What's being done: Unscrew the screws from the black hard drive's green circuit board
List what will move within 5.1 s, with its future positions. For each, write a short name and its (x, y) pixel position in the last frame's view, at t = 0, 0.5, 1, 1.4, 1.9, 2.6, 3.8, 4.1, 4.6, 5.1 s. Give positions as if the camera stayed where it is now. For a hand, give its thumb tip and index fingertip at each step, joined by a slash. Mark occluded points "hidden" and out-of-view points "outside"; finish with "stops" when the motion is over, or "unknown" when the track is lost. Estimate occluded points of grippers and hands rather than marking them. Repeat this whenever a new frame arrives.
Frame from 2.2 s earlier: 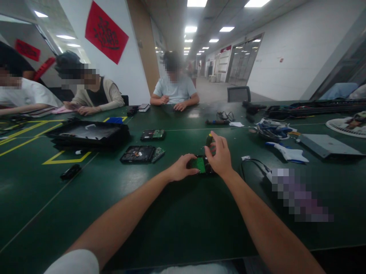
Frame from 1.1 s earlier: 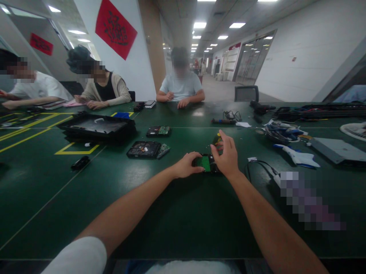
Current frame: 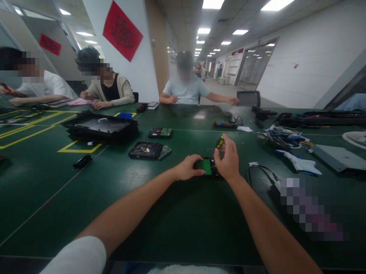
yellow and black screwdriver: (220, 144) (219, 144) (219, 144) (219, 145) (218, 144) (218, 144) (236, 140) (224, 137) (215, 146) (216, 147)
left hand: (205, 173)/(205, 159) (204, 173)/(204, 159) (205, 172)/(204, 158) (204, 172)/(204, 159) (204, 173)/(204, 159) (204, 173)/(204, 159) (205, 172)/(204, 158) (206, 172)/(205, 158) (209, 179)/(205, 157) (206, 183)/(202, 155)
right hand: (217, 149)/(224, 133) (217, 149)/(224, 133) (217, 149)/(223, 132) (216, 150)/(223, 132) (216, 150)/(222, 132) (215, 150)/(221, 133) (230, 140)/(244, 126) (222, 139)/(219, 131) (211, 151)/(213, 147) (212, 151)/(214, 149)

